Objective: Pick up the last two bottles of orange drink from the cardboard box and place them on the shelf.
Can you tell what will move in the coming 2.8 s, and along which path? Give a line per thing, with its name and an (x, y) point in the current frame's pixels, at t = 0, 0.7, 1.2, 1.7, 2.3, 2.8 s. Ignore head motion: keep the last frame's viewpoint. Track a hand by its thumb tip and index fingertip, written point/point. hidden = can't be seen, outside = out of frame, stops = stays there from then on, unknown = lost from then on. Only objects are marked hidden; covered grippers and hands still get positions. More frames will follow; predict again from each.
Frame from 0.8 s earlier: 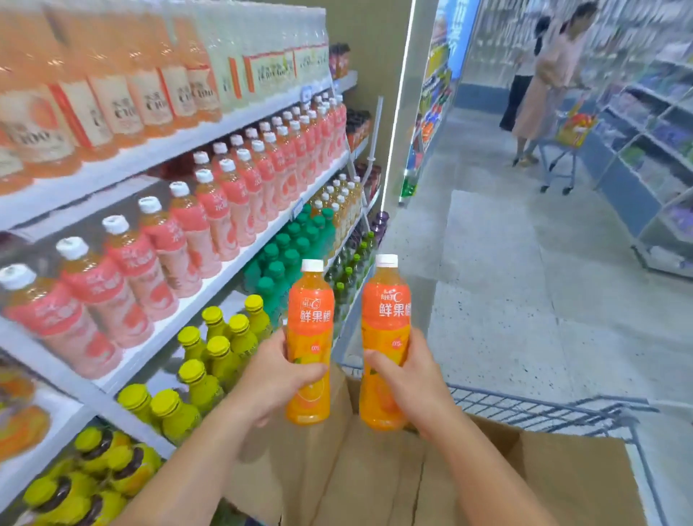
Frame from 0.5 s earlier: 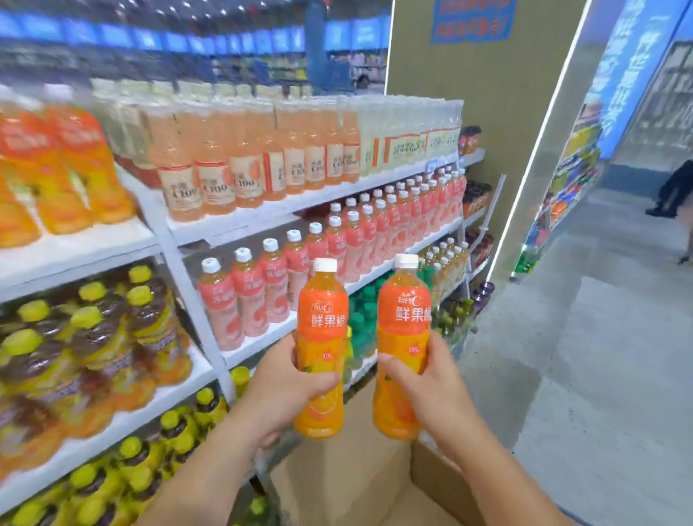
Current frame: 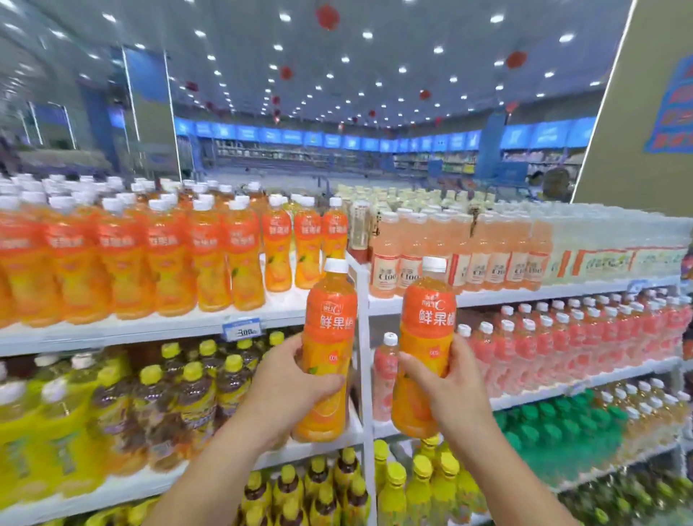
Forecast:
orange drink bottle with white cap: (328, 351) (283, 256) (288, 252) (286, 257) stops
orange drink bottle with white cap: (426, 348) (332, 258) (325, 256) (324, 258) (318, 254) (317, 254)
left hand: (347, 382)/(335, 350) (298, 272)/(290, 253) (300, 264)/(285, 239) (295, 277)/(278, 258) (289, 280)/(272, 267) (290, 279)/(279, 270)
right hand: (400, 359)/(419, 342) (316, 264)/(328, 250) (308, 264)/(321, 247) (316, 274)/(321, 258) (312, 274)/(314, 268) (309, 275)/(313, 265)

